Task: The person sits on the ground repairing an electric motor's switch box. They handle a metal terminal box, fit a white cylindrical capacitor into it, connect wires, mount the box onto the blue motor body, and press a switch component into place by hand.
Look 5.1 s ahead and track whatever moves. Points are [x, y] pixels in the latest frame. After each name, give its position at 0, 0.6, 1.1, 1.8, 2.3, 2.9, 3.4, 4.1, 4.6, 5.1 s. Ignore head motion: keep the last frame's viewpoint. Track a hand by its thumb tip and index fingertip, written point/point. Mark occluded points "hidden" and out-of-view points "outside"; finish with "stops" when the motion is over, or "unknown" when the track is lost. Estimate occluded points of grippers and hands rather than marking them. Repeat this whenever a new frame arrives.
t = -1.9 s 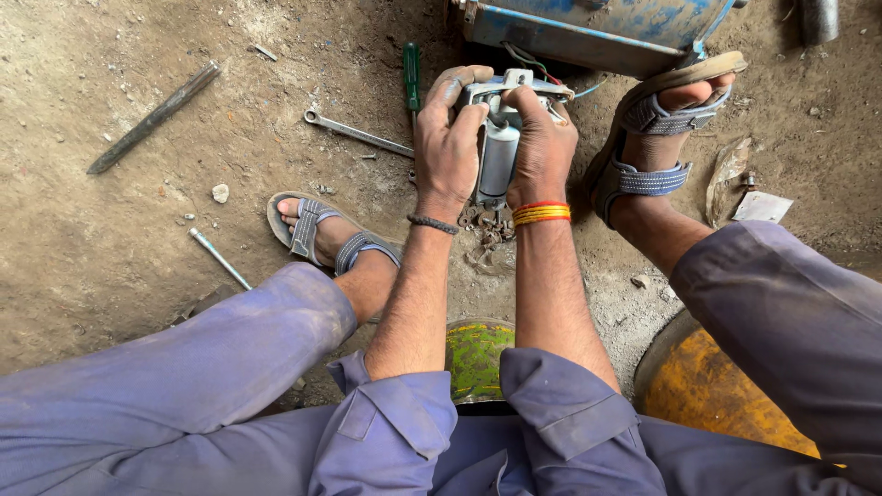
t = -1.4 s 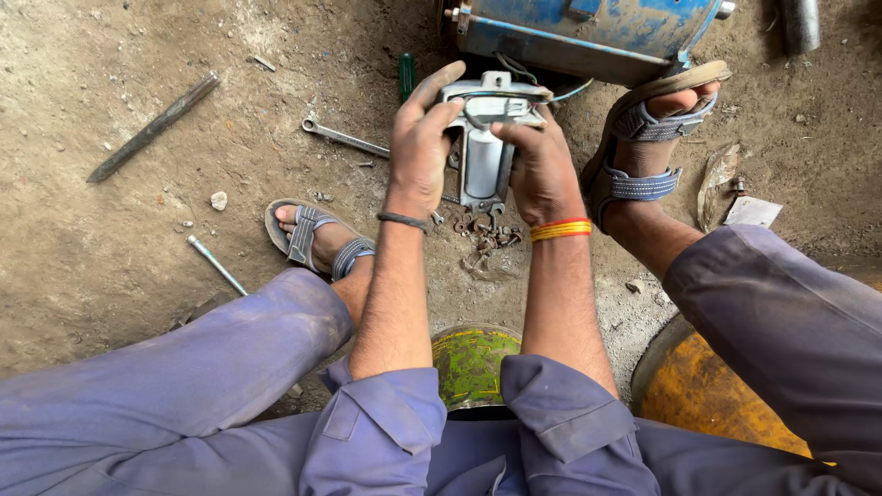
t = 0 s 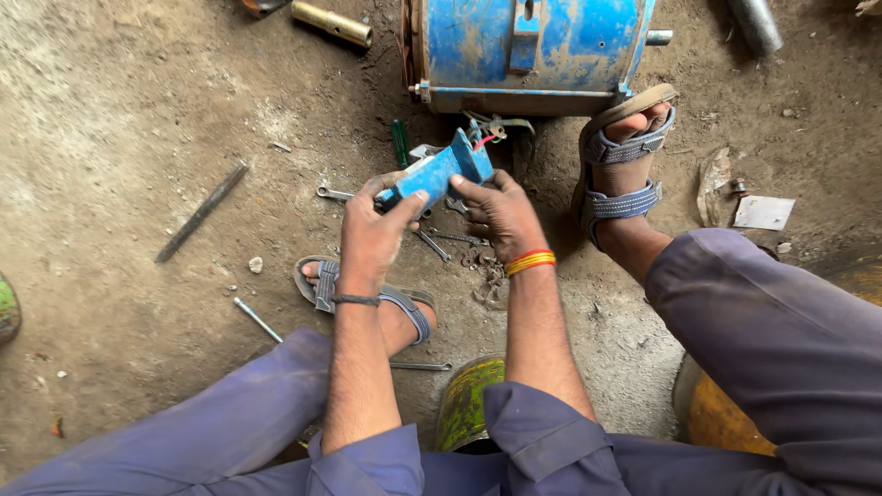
blue metal terminal box: [438, 174] [466, 180] [503, 194] [519, 175] [543, 162] [563, 138] [605, 129] [640, 116] [615, 121] [597, 107]
bundle of colored motor wires: [485, 134] [485, 134] [485, 134] [485, 134] [485, 134] [486, 117] [521, 101] [520, 100] [531, 109] [524, 108]
left hand: [422, 196]/[408, 176] [437, 209]/[448, 203] [480, 224]/[491, 213] [525, 228]/[510, 207] [537, 213]/[488, 188] [499, 111]/[499, 107] [535, 101]/[541, 110] [554, 95]/[569, 92] [552, 115]/[562, 132] [521, 113]/[522, 123]
right hand: [454, 176]/[472, 177] [498, 182]/[508, 156] [518, 173]/[534, 155] [539, 166]/[577, 131] [527, 183]/[543, 153] [552, 184]/[569, 126] [607, 168]/[605, 120] [636, 154]/[637, 111] [607, 164]/[614, 108] [591, 155]/[598, 92]

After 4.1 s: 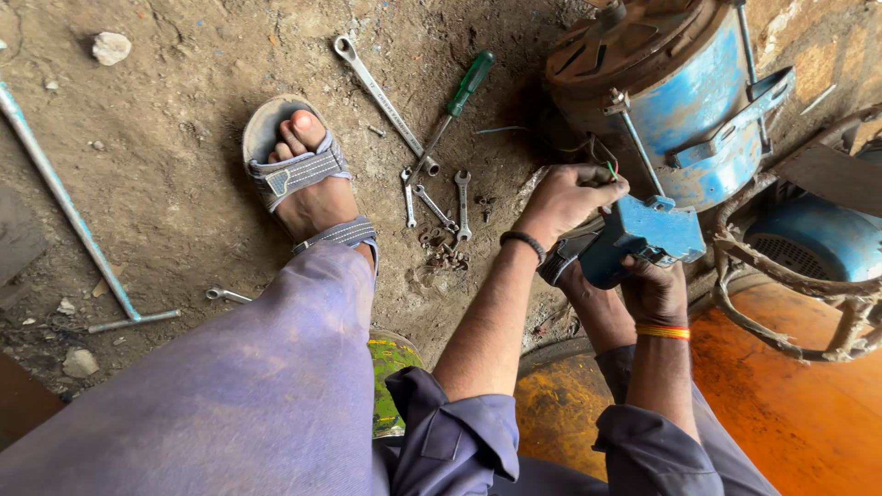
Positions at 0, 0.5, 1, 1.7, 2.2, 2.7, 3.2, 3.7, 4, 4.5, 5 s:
blue metal terminal box: [644, 237] [648, 238] [665, 233] [660, 232] [648, 229] [623, 203] [625, 223] [628, 219] [646, 212] [638, 187] [619, 212]
bundle of colored motor wires: [601, 163] [586, 167] [596, 169] [602, 169] [600, 170] [590, 160] [595, 158] [594, 151] [592, 150] [581, 148] [574, 152]
left hand: [631, 187]/[626, 185] [594, 185]/[583, 198] [586, 167]/[567, 167] [601, 202]/[600, 198] [578, 186]/[577, 186] [566, 188]/[548, 158] [606, 171]/[563, 201] [615, 165]/[579, 207] [599, 166]/[589, 194] [568, 159]/[579, 172] [568, 163]/[568, 166]
right hand: [627, 260]/[638, 229] [622, 262]/[648, 227] [638, 260]/[667, 219] [635, 258]/[658, 220] [629, 256]/[649, 217] [601, 229]/[629, 198] [604, 240]/[634, 212] [611, 237]/[634, 206] [620, 232]/[654, 203] [612, 202]/[656, 170] [599, 234]/[629, 197]

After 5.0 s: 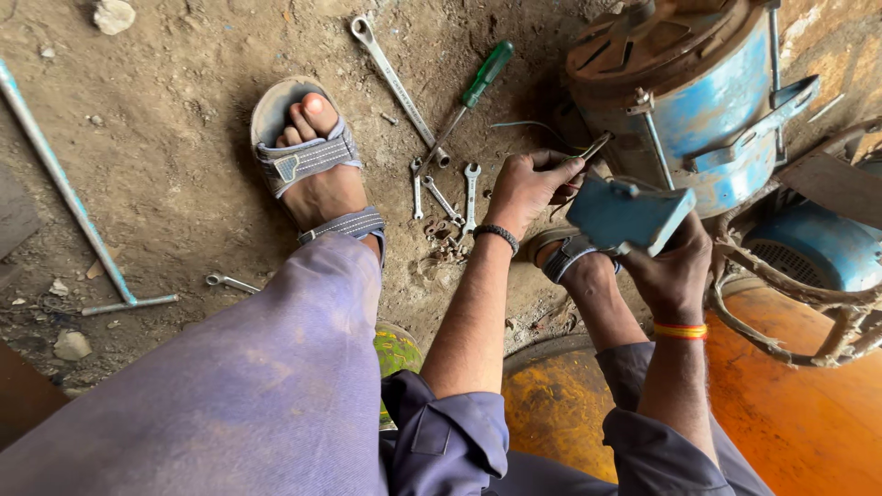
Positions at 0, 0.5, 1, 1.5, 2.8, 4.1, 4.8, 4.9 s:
blue metal terminal box: [628, 216] [628, 204] [604, 211] [570, 201] [511, 187] [567, 221] [538, 201] [531, 200]
white cylindrical capacitor: hidden hidden hidden hidden [505, 62] [586, 203] [555, 201] [551, 202]
bundle of colored motor wires: [587, 154] [585, 152] [574, 167] stops
left hand: [579, 164]/[577, 167] [568, 156]/[567, 162] [568, 125]/[536, 158] [626, 164]/[583, 152] [523, 118]/[510, 138] [567, 218]/[596, 187] [515, 211]/[491, 153] [512, 224]/[480, 178]
right hand: [607, 237]/[639, 202] [614, 226]/[642, 189] [591, 232]/[627, 199] [591, 226]/[610, 185] [583, 207]/[541, 187] [594, 220]/[574, 180] [556, 201]/[553, 187] [551, 209]/[553, 191]

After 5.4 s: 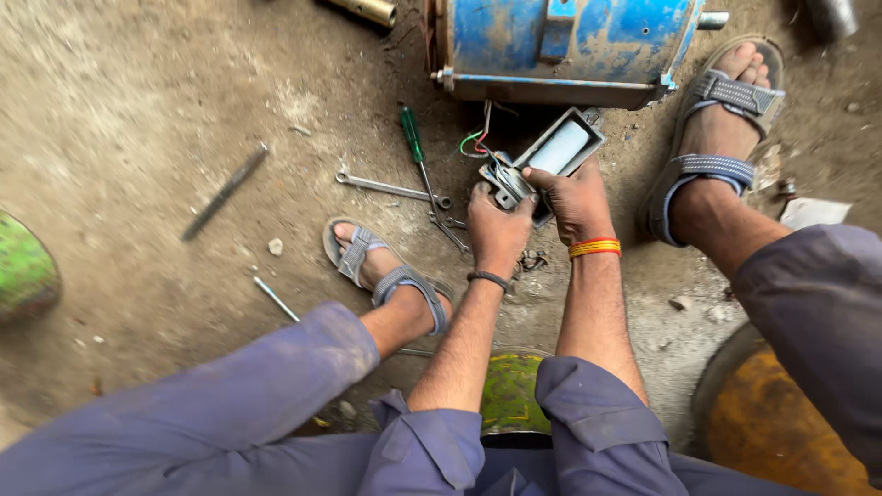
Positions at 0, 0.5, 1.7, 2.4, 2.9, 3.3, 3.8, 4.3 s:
blue metal terminal box: [542, 163] [551, 160] [592, 155] [548, 173] [541, 167] [545, 169] [552, 167] [559, 158]
white cylindrical capacitor: [558, 149] [566, 145] [600, 149] [561, 161] [559, 150] [559, 154] [569, 153] [569, 145]
left hand: [534, 193]/[508, 182] [523, 178]/[508, 180] [531, 160]/[526, 164] [497, 170]/[488, 166] [501, 151]/[492, 153] [491, 156]/[502, 157] [502, 146]/[506, 141] [496, 144]/[500, 143]
right hand: [527, 171]/[550, 148] [538, 168]/[552, 149] [574, 172]/[603, 137] [526, 195]/[554, 156] [525, 193]/[552, 149] [530, 203]/[549, 153] [522, 198]/[533, 171] [519, 179]/[547, 161]

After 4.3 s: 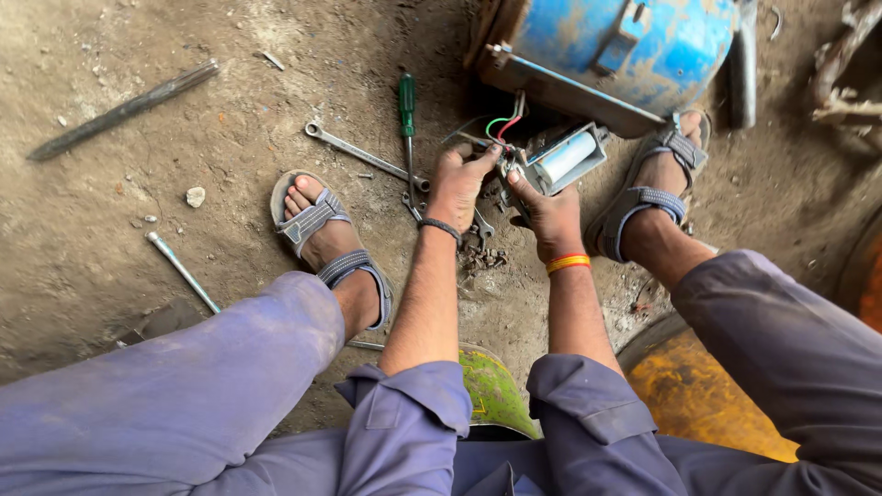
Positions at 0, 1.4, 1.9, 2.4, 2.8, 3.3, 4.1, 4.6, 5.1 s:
blue metal terminal box: [554, 165] [554, 192] [552, 194] [541, 193] [544, 205] [545, 208] [543, 205] [549, 211] [546, 187]
white cylindrical capacitor: [566, 156] [573, 183] hidden hidden hidden hidden hidden hidden hidden
bundle of colored motor wires: [503, 128] [528, 122] [528, 117] [528, 120] [531, 123] [536, 123] [526, 123] [537, 122] [534, 120]
left hand: [505, 137]/[507, 137] [520, 144]/[515, 168] [532, 141]/[521, 163] [529, 144]/[515, 161] [533, 156]/[517, 169] [531, 160]/[516, 174] [526, 162]/[518, 172] [533, 162]/[527, 170] [529, 136]/[520, 155]
right hand: [511, 176]/[530, 166] [580, 188]/[569, 177] [575, 189]/[558, 182] [545, 133]/[561, 97] [558, 108]/[565, 101] [570, 100]/[547, 110] [576, 103]/[577, 96] [552, 137]/[545, 136] [543, 134]/[536, 135]

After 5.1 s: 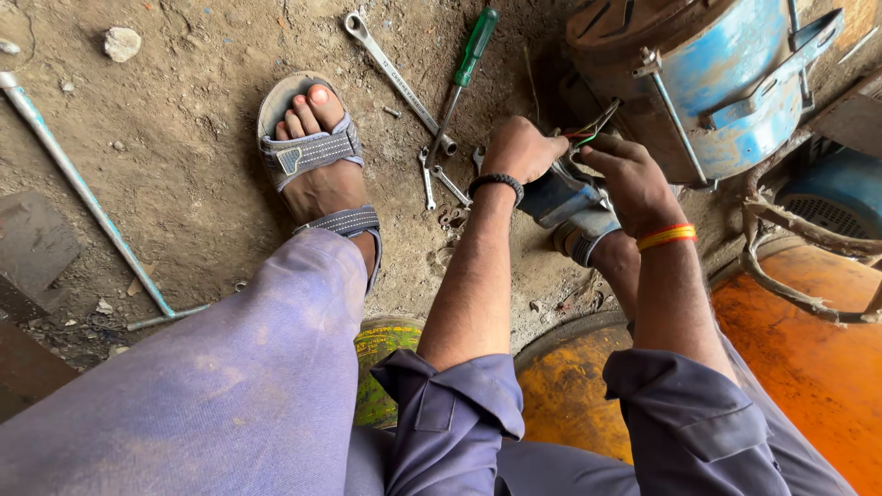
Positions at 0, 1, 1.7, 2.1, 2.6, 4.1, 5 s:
blue metal terminal box: [562, 196] [577, 154] [597, 149] [602, 140] [620, 134] [619, 136] [609, 126]
bundle of colored motor wires: [588, 131] [603, 112] [603, 112] hidden hidden hidden hidden
left hand: [568, 140]/[544, 152] [578, 87]/[574, 111] [595, 82]/[580, 124] [591, 163]/[583, 116] [636, 175]/[584, 103] [636, 170]/[580, 108] [622, 163]/[584, 97]
right hand: [588, 146]/[571, 140] [584, 180]/[609, 135] [598, 174]/[628, 143] [594, 167]/[628, 139] [616, 162]/[650, 133] [637, 161]/[621, 155] [644, 146]/[616, 133]

